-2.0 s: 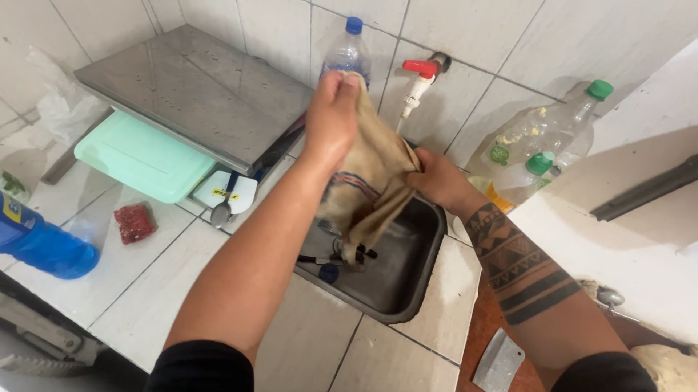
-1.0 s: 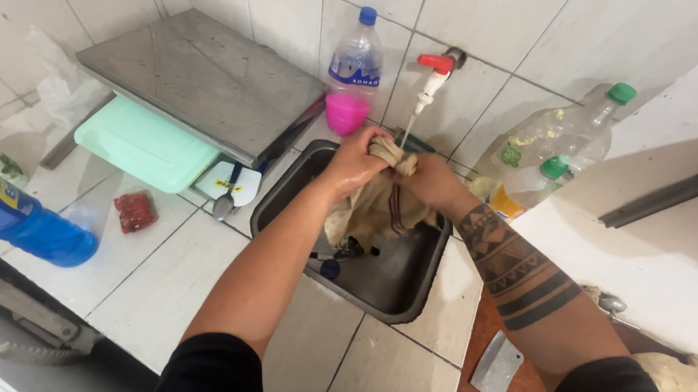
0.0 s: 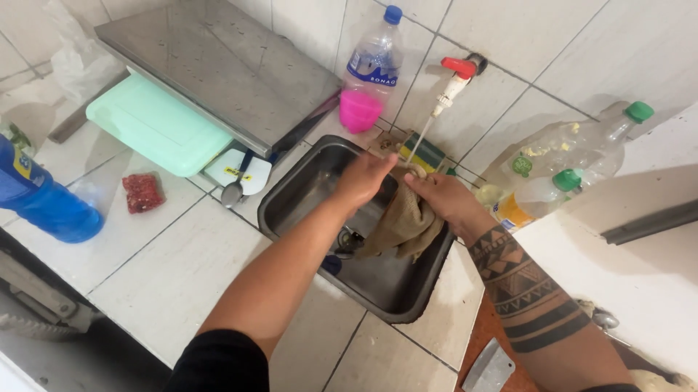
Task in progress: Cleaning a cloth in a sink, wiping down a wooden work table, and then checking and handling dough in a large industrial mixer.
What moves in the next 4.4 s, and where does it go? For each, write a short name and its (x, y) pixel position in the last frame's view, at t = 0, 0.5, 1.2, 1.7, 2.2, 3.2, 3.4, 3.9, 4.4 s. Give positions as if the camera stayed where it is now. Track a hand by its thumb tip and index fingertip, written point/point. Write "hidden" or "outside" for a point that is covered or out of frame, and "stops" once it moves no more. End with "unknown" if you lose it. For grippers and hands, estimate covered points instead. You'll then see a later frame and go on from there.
beige striped cloth: (404, 221) (404, 222) (411, 221) (411, 220) (411, 220) (403, 185) (408, 181) (394, 205) (396, 218)
left hand: (406, 156)/(396, 163) (403, 192)/(399, 185) (385, 205)/(381, 212) (400, 200)/(399, 202) (406, 195)/(406, 196) (412, 229)/(409, 204) (371, 202)/(373, 185) (389, 173)/(393, 176) (392, 188)/(383, 184)
right hand: (403, 174)/(415, 181) (403, 179)/(428, 176) (432, 180)/(435, 184) (429, 177)/(434, 182) (434, 174)/(436, 179) (410, 158)/(410, 156) (435, 160)/(436, 159) (418, 186)/(391, 198) (402, 210)/(399, 202)

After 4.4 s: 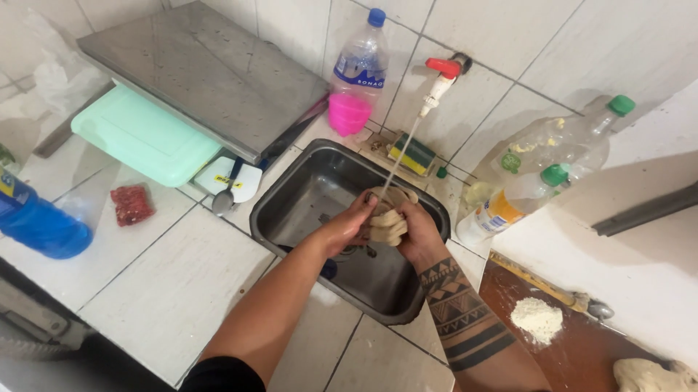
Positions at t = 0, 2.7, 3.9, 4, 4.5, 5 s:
beige striped cloth: (386, 220) hidden hidden hidden (403, 261) (384, 282)
left hand: (380, 190)/(372, 187) (508, 356)/(492, 345) (398, 242)/(385, 254) (404, 242)/(387, 253) (400, 280)/(427, 234) (374, 251)/(378, 245)
right hand: (392, 211)/(390, 203) (371, 241)/(358, 253) (399, 237)/(374, 253) (403, 232)/(376, 248) (394, 249)/(390, 238) (356, 275)/(361, 256)

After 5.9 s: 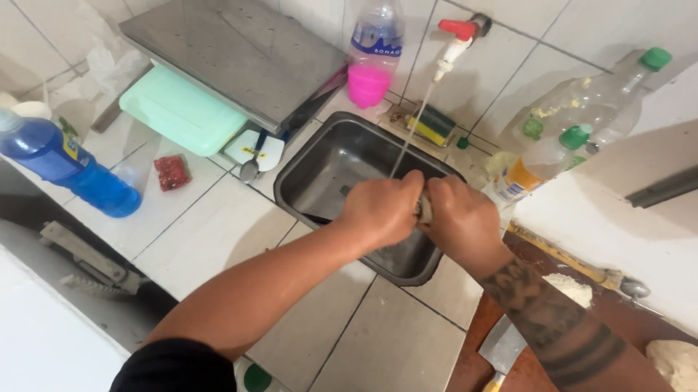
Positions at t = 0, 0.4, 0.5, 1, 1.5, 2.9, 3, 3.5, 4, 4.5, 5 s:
beige striped cloth: (423, 208) (390, 242) (387, 251) (369, 336) (273, 298) (192, 294) stops
black-handled fork: (352, 202) (352, 202) (352, 202) (352, 202) (352, 202) (375, 202) (380, 206) (385, 219) (376, 214) (363, 180) (249, 134)
left hand: (410, 220)/(408, 201) (386, 244)/(396, 212) (378, 252)/(393, 225) (386, 322)/(375, 273) (228, 259)/(225, 241) (373, 171)/(377, 175) (385, 174)/(392, 179) (378, 177)/(392, 188) (385, 178)/(391, 183) (354, 178)/(352, 174) (258, 169)/(272, 161)
right hand: (422, 211)/(430, 197) (387, 268)/(396, 213) (396, 276)/(399, 226) (372, 339)/(375, 279) (391, 286)/(392, 267) (373, 215)/(368, 224) (377, 218)/(372, 222) (383, 221)/(390, 239) (379, 202)/(375, 210) (392, 232)/(382, 233) (395, 246)/(388, 248)

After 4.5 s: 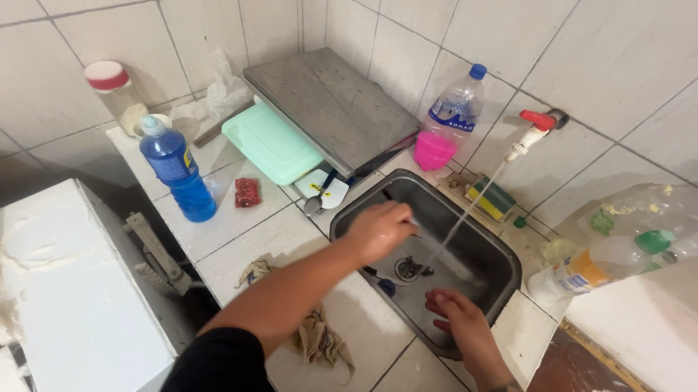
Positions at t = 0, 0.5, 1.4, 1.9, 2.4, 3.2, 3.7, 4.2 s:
black-handled fork: (425, 236) (323, 172) (322, 186) stops
small black-handled knife: (376, 273) (376, 273) (384, 280) (423, 279) (418, 267) (428, 250) (334, 177) (326, 191)
left hand: (413, 232)/(412, 229) (321, 204)/(334, 200) (374, 268)/(374, 263) (420, 269)/(422, 281) (419, 274)/(416, 278) (416, 257)/(415, 258) (335, 205)/(343, 184) (368, 258)/(370, 234)
right hand: (442, 294)/(430, 293) (443, 310)/(433, 310) (471, 316)/(463, 320) (427, 262)/(415, 267) (420, 249)/(410, 255) (489, 294)/(472, 288) (481, 319)/(463, 318) (459, 272)/(459, 267)

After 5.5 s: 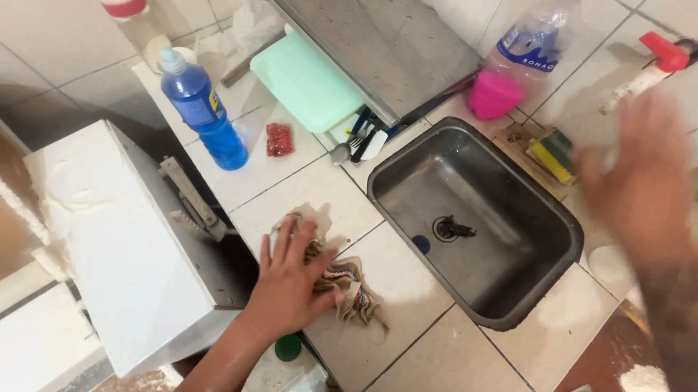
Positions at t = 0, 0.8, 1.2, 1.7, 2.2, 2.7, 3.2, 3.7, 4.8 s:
beige striped cloth: (336, 281) outside outside outside (456, 378) (345, 292) (359, 319) (521, 335) outside
left hand: (341, 296)/(334, 257) outside outside/(552, 320) outside outside/(460, 380) (345, 306)/(340, 266) (359, 346)/(365, 303) (533, 368)/(524, 321) outside
right hand: (577, 151)/(615, 107) outside outside outside outside/(490, 343) (349, 324)/(358, 279) (363, 373)/(369, 327) (526, 360)/(546, 316) outside

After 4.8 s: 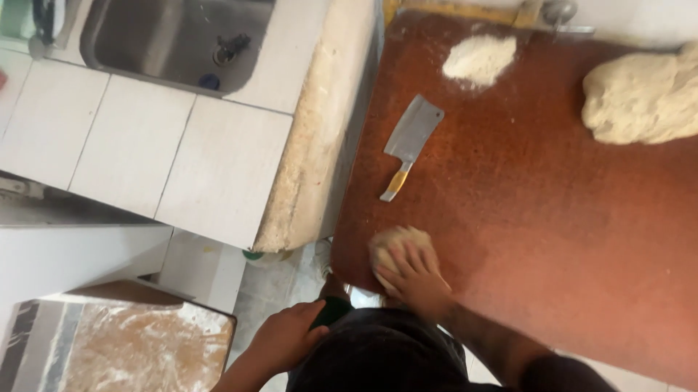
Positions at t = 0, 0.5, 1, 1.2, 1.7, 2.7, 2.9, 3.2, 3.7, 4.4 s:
beige striped cloth: (397, 250) (467, 235) (445, 218) (442, 256) (514, 254) (450, 171) (548, 201) (475, 167) (562, 174) (483, 209)
steel cleaver with yellow handle: (410, 142) (410, 142) (410, 142) (410, 142) (419, 140) (410, 202) (399, 179) (418, 239) (445, 210) (442, 242)
right hand: (387, 291)/(375, 267) (467, 238)/(467, 218) (426, 253)/(425, 228) (438, 296)/(427, 269) (505, 280)/(507, 258) (485, 164)/(487, 150) (555, 186)/(551, 166) (473, 228)/(481, 191) (633, 169)/(585, 147) (514, 207)/(502, 193)

